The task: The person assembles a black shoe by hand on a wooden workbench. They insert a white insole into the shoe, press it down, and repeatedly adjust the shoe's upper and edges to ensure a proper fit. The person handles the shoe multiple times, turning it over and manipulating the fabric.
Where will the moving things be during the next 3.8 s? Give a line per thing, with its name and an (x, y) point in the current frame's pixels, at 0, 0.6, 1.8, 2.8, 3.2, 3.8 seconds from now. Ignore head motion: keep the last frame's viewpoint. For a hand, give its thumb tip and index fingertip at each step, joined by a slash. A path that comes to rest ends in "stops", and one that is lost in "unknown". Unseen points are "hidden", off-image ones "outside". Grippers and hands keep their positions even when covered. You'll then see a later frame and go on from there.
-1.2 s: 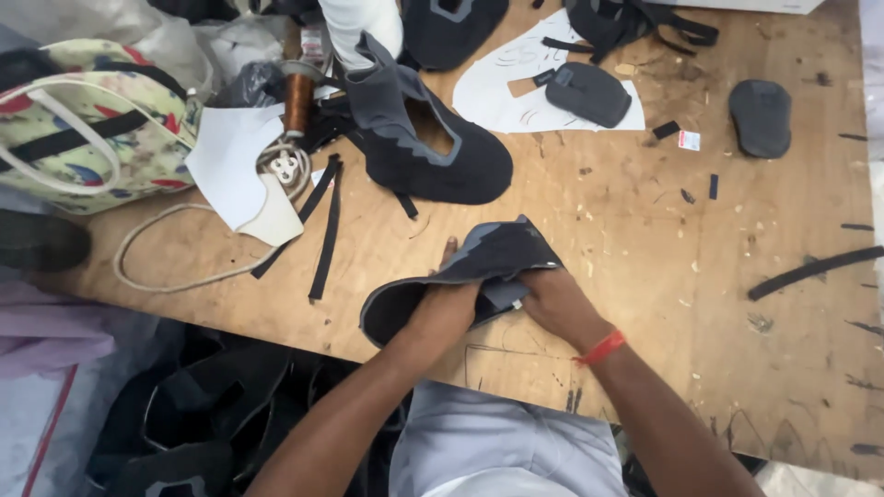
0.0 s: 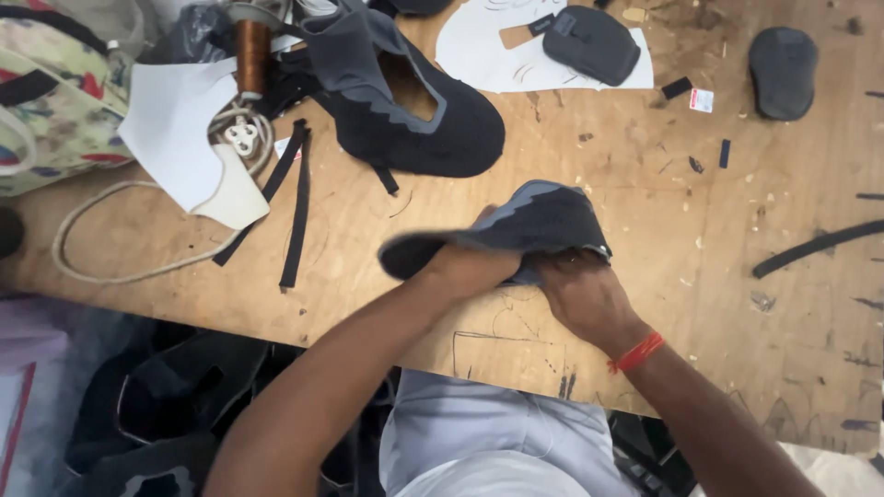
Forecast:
black shoe upper with grey trim: (511, 228) (515, 235) (542, 258) (539, 246) (549, 242) (552, 234)
left hand: (520, 245)/(532, 230) (505, 264)/(509, 221) (531, 289)/(510, 228) (501, 286)/(504, 244) (493, 263)/(503, 240) (493, 263)/(498, 231)
right hand: (547, 284)/(539, 263) (512, 314)/(527, 261) (521, 344)/(515, 333) (530, 288)/(522, 269) (533, 265)/(528, 231) (533, 251)/(531, 223)

